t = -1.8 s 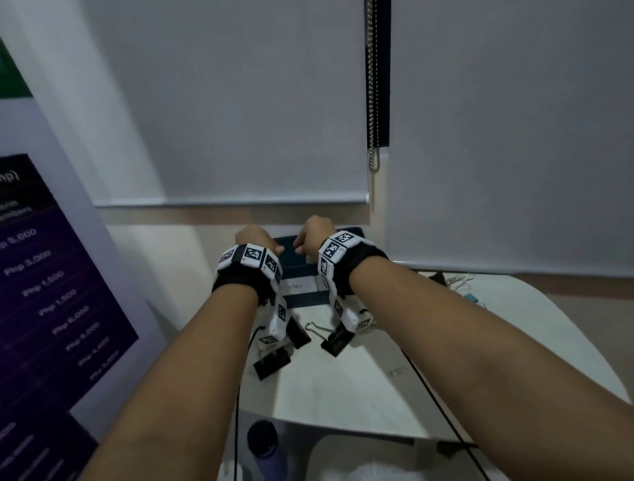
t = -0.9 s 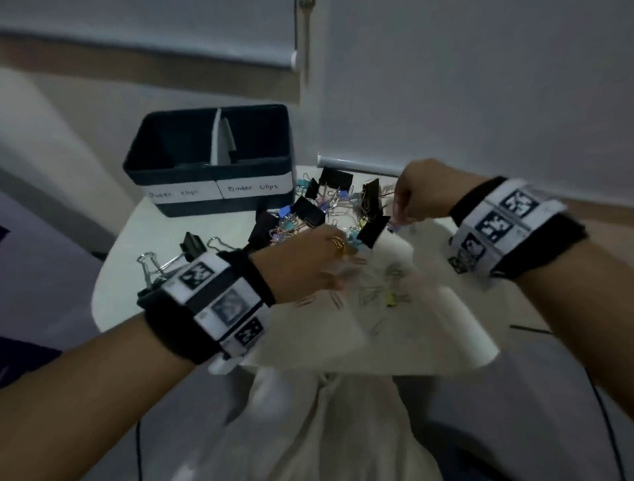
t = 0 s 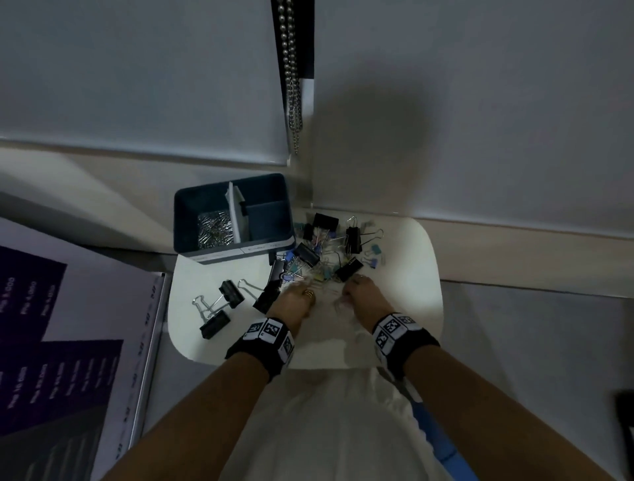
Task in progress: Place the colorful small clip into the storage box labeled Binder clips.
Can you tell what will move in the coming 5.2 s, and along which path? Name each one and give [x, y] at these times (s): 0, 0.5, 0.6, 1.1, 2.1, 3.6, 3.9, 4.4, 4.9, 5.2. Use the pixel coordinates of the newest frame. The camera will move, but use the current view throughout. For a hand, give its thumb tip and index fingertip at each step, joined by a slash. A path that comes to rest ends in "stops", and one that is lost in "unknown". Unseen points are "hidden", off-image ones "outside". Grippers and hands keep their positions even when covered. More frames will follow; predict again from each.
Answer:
left hand: [302, 309]/[309, 299] [298, 298]/[306, 288] [286, 283]/[298, 276] [185, 222]/[192, 218] [348, 329]/[379, 309] [303, 304]/[314, 296] [314, 299]/[312, 281] [313, 300]/[319, 295] [313, 307]/[311, 304] [274, 265]/[283, 264]
right hand: [348, 299]/[345, 295] [356, 296]/[349, 287] [348, 284]/[342, 284] [226, 218]/[225, 222] [381, 329]/[383, 315] [350, 331]/[342, 289] [343, 303]/[333, 286] [361, 304]/[353, 289] [346, 310]/[344, 301] [345, 304]/[338, 305]

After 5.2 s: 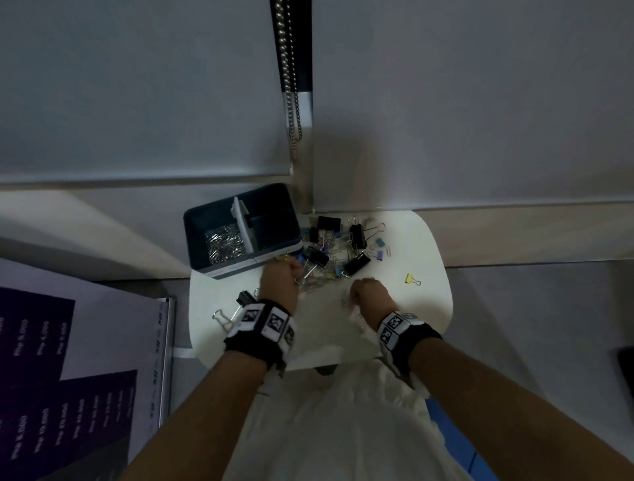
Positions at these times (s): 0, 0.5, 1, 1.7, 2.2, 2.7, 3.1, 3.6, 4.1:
left hand: [291, 270]/[298, 268] [202, 234]/[209, 232] [271, 248]/[272, 244] [333, 311]/[341, 294] [336, 297]/[341, 295] [294, 289]/[297, 284] [218, 253]/[224, 251] [220, 252]/[218, 240] [304, 305]/[306, 297]
right hand: [361, 298]/[354, 301] [227, 230]/[225, 227] [311, 246]/[308, 247] [387, 247]/[387, 247] [399, 267]/[401, 252] [372, 261]/[377, 275] [293, 252]/[299, 249] [232, 254]/[233, 240] [355, 295]/[346, 292]

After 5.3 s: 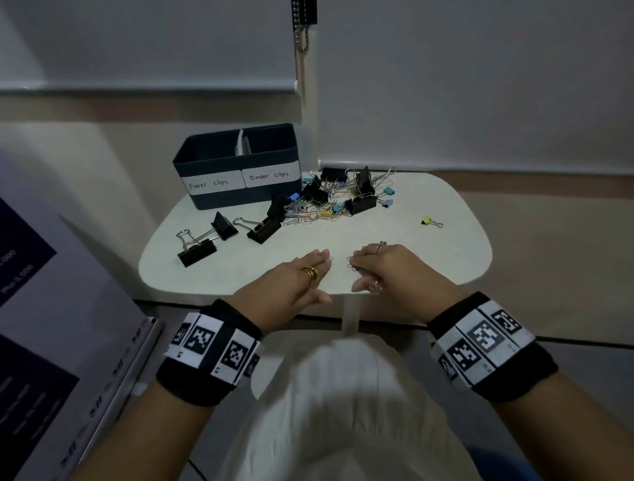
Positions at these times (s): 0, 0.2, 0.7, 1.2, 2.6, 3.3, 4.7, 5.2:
large black binder clip: [361, 204] [361, 204] [361, 204] [361, 204] [361, 204] [375, 218] [263, 230] hidden
left hand: [328, 290]/[332, 253] [299, 293]/[328, 263] [297, 315]/[309, 305] [190, 130]/[193, 139] [321, 180]/[328, 180] [368, 217]/[366, 209] [244, 210]/[258, 206] [326, 230]/[312, 229]
right hand: [353, 279]/[352, 269] [366, 297]/[358, 291] [380, 332]/[362, 319] [300, 154]/[299, 148] [383, 190]/[363, 193] [390, 197]/[375, 202] [397, 207]/[382, 208] [393, 206]/[383, 203]

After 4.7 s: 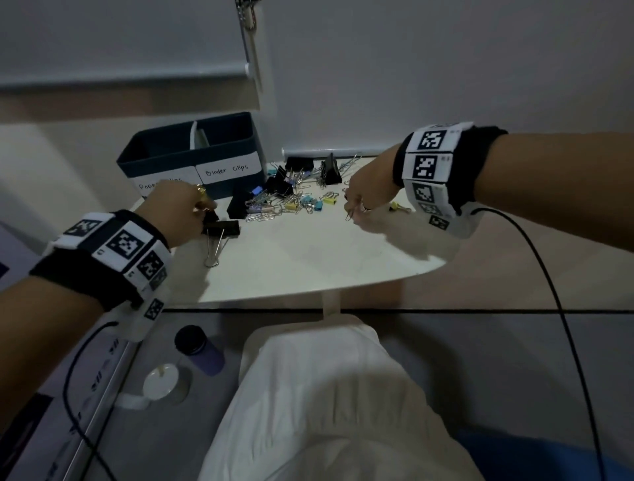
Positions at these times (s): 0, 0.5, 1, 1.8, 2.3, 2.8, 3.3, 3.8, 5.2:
silver paper clip: hidden hidden hidden hidden [331, 189] [330, 153] [162, 114] hidden hidden
left hand: [197, 209]/[214, 203] [290, 224]/[276, 224] [284, 209]/[278, 211] [286, 206]/[297, 198] [300, 219]/[297, 213] [310, 198]/[306, 200] [137, 120]/[133, 127] [199, 175]/[210, 169] [233, 221]/[208, 184]
right hand: [362, 194]/[349, 196] [358, 194]/[349, 191] [312, 190]/[303, 187] [315, 197]/[312, 197] [345, 183]/[348, 188] [331, 153]/[334, 157] [165, 115]/[174, 114] [255, 161]/[253, 160] [246, 173]/[252, 180]

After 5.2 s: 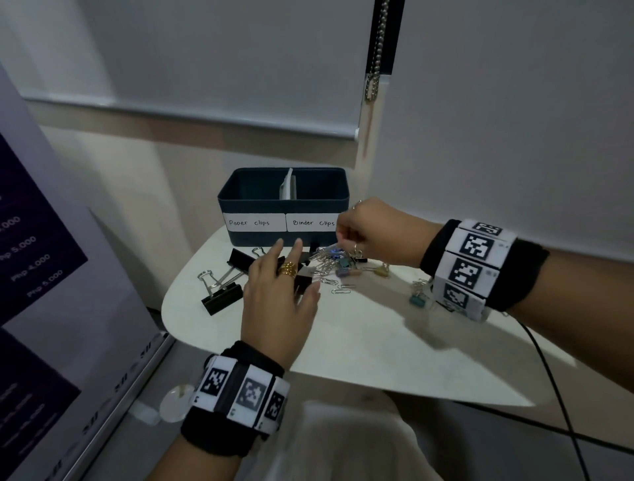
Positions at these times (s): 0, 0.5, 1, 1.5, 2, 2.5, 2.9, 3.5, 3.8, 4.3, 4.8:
silver paper clip: hidden hidden hidden hidden hidden [355, 321] [343, 315] [246, 189] hidden hidden hidden
left hand: [317, 283]/[300, 240] [257, 259]/[250, 233] [271, 269]/[267, 272] [330, 293]/[326, 282] [360, 298]/[366, 279] [346, 317]/[350, 317] [333, 314]/[342, 313] [249, 176]/[245, 181] [259, 184]/[263, 183] [295, 272]/[304, 254] [281, 315]/[292, 271]
right hand: [341, 238]/[344, 245] [331, 275]/[334, 289] [345, 258]/[313, 257] [378, 267]/[347, 267] [372, 259]/[365, 253] [370, 306]/[356, 297] [367, 306]/[365, 307] [267, 178]/[273, 179] [302, 198]/[293, 201] [338, 293]/[347, 289] [269, 178]/[273, 181]

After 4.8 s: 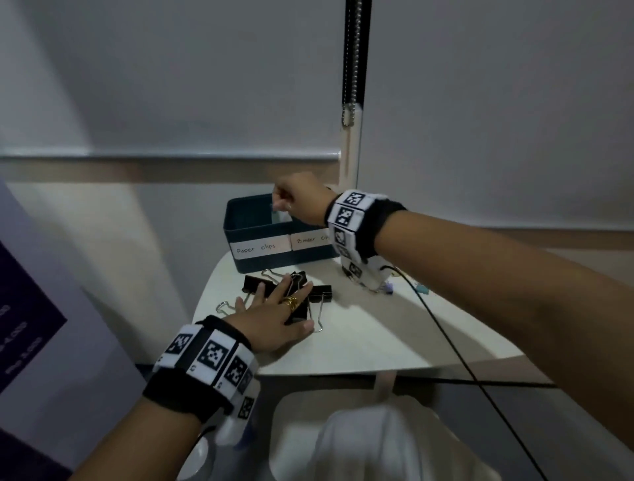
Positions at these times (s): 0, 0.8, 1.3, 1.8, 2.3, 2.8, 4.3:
left hand: [314, 326]/[311, 286] [368, 262]/[365, 260] [374, 270]/[371, 256] [359, 312]/[356, 309] [361, 261]/[363, 256] [368, 276]/[362, 278] [339, 285]/[337, 284]
right hand: [278, 205]/[280, 207] [397, 293]/[396, 288] [466, 267]/[461, 259] [459, 303]/[464, 300] [392, 290]/[381, 277] [410, 313]/[400, 302] [387, 283]/[363, 284]

